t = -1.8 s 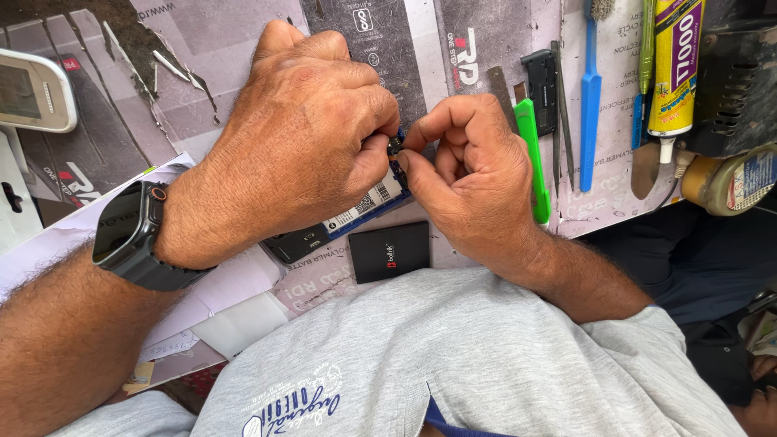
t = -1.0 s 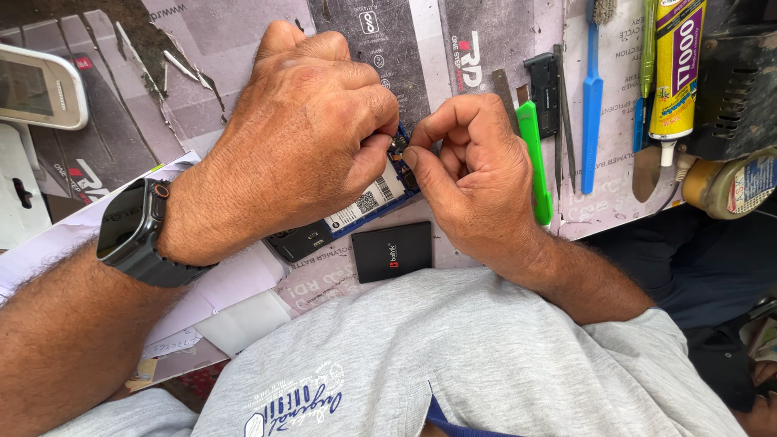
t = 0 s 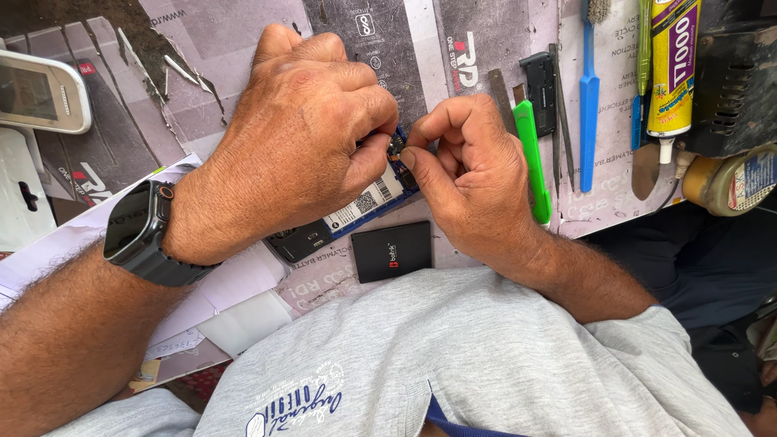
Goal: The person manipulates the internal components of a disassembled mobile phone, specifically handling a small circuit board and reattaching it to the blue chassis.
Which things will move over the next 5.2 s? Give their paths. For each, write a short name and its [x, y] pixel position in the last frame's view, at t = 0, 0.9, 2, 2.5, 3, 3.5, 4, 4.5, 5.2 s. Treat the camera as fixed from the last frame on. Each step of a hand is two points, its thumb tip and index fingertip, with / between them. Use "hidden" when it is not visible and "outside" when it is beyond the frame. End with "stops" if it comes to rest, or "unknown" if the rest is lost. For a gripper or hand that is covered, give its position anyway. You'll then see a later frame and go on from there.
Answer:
blue phone chassis: [342, 204] [345, 203] [344, 203] [346, 201] [346, 193] [336, 197] [337, 198] [340, 196] [337, 189]
left hand: [385, 138]/[383, 131] [385, 142]/[377, 139] [386, 139]/[384, 133] [382, 128]/[383, 116] [346, 133]/[342, 107] [363, 153]/[359, 127] [362, 143]/[372, 92] [363, 144]/[353, 135] [359, 132]/[349, 137]
right hand: [410, 152]/[429, 131] [409, 152]/[431, 132] [410, 152]/[430, 129] [412, 149]/[432, 126] [410, 150]/[414, 133] [403, 147]/[410, 138] [405, 147]/[415, 139] [401, 164]/[408, 129] [405, 174]/[404, 142]

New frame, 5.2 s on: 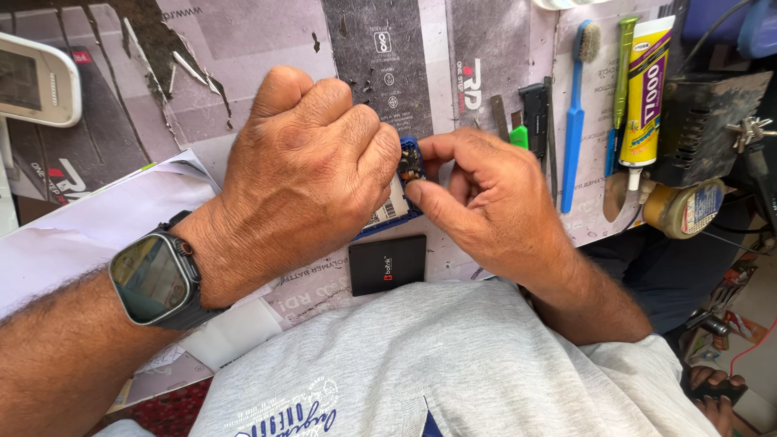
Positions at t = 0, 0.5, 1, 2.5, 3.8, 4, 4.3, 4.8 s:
blue phone chassis: [350, 202] [350, 205] [352, 212] stops
small black circuit board: [410, 163] [412, 168] [413, 174] [412, 183] [416, 178] [417, 178] hidden hidden
left hand: [381, 147]/[372, 151] [389, 164]/[377, 151] [391, 168]/[369, 170] [367, 183]/[376, 166] [396, 164]/[381, 165] [399, 168]/[385, 166] [399, 175]/[387, 164] [401, 174]/[391, 159]
right hand: [414, 189]/[415, 158] [417, 197]/[408, 159] [416, 185]/[412, 146] [418, 172]/[414, 155] [421, 189]/[408, 149] [421, 182]/[410, 154] [419, 175]/[412, 160] [422, 176]/[413, 160]

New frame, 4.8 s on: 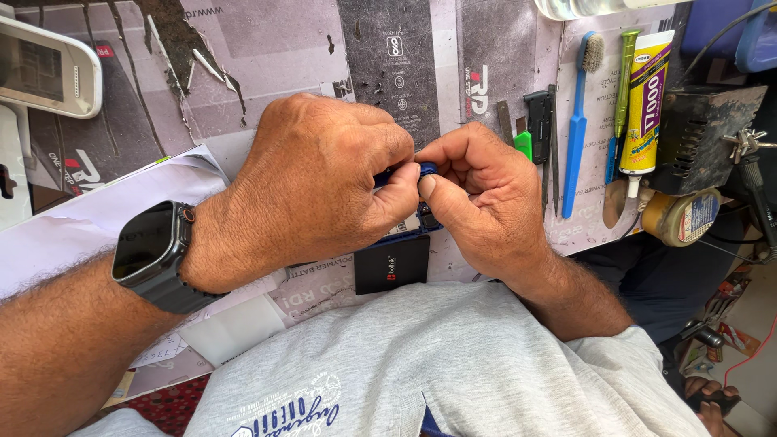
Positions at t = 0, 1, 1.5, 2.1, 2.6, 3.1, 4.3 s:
left hand: [411, 176]/[401, 161] [421, 183]/[386, 181] [414, 187]/[386, 178] [412, 165]/[388, 161] [412, 169]/[395, 159] [412, 171]/[393, 161] [401, 191]/[394, 167]
right hand: [431, 179]/[422, 163] [433, 189]/[424, 170] [427, 183]/[426, 170] [435, 202]/[441, 178] [438, 196]/[441, 185] stops

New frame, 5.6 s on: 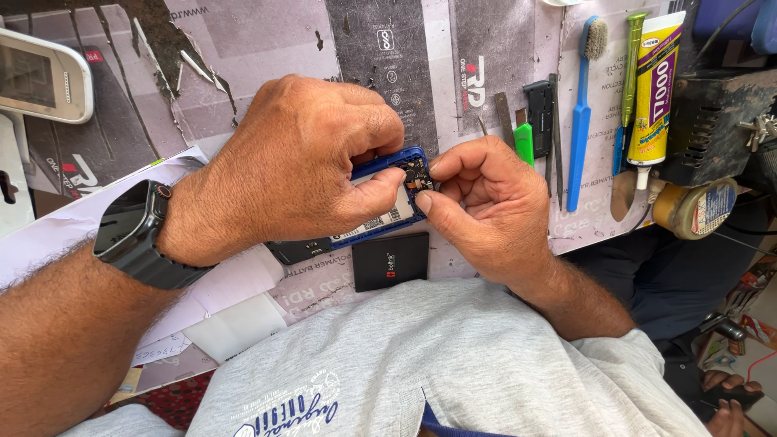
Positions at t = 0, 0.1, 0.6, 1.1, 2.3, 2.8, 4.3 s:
right hand: [424, 199]/[436, 171] [425, 197]/[435, 171] [422, 185]/[437, 175] [422, 186]/[439, 188] [430, 185]/[439, 190] [426, 195]/[438, 199] [429, 191]/[447, 190]

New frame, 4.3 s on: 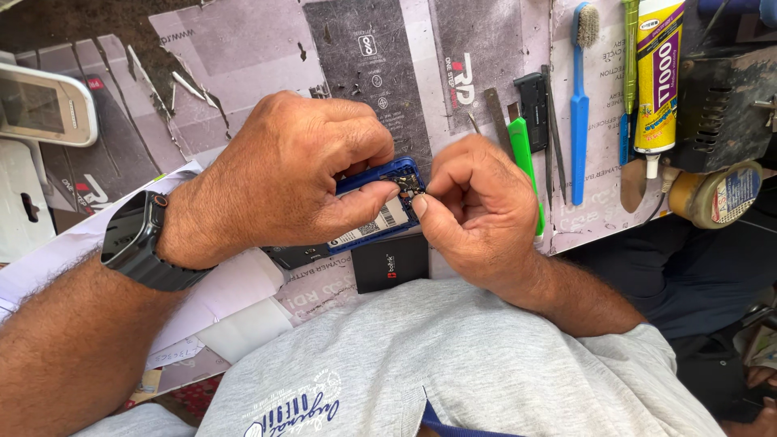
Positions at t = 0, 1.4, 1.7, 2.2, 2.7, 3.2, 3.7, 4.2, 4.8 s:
left hand: [390, 190]/[371, 167] [382, 185]/[383, 167] [387, 191]/[382, 169] [388, 188]/[380, 169] [388, 187]/[381, 169] [388, 191]/[374, 176] [380, 181]/[373, 173] [392, 184]/[390, 162] [391, 186]/[393, 169]
right hand: [420, 198]/[437, 196] [415, 182]/[416, 157] [413, 184]/[412, 159] [417, 182]/[414, 159] [414, 182]/[410, 160] [412, 182]/[407, 159] [419, 181]/[409, 159] [418, 182]/[410, 160] [424, 185]/[412, 164]

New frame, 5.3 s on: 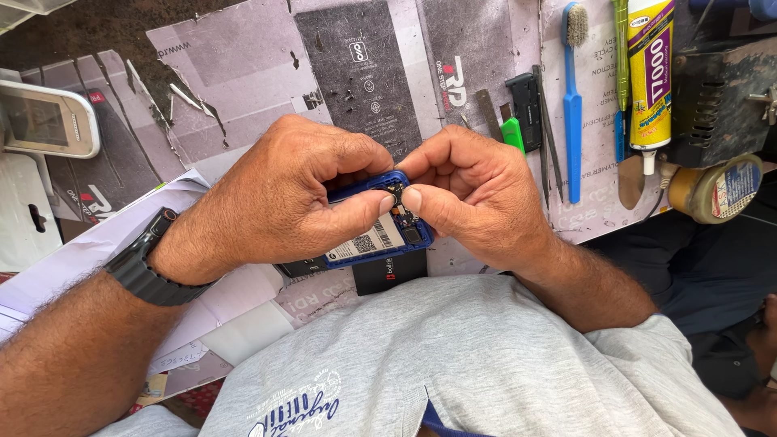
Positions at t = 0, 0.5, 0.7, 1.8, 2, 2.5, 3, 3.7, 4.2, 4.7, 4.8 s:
blue phone chassis: [353, 227] [349, 229] [349, 228] [342, 229] stops
left hand: [379, 200]/[390, 183] [377, 198]/[383, 184] [377, 197]/[384, 181] [379, 194]/[376, 185] [377, 195]/[377, 186] [375, 194]/[378, 178] [346, 204]/[371, 188] [375, 196]/[370, 185] [367, 202]/[376, 180] [372, 190]/[375, 182] [372, 189]/[376, 181]

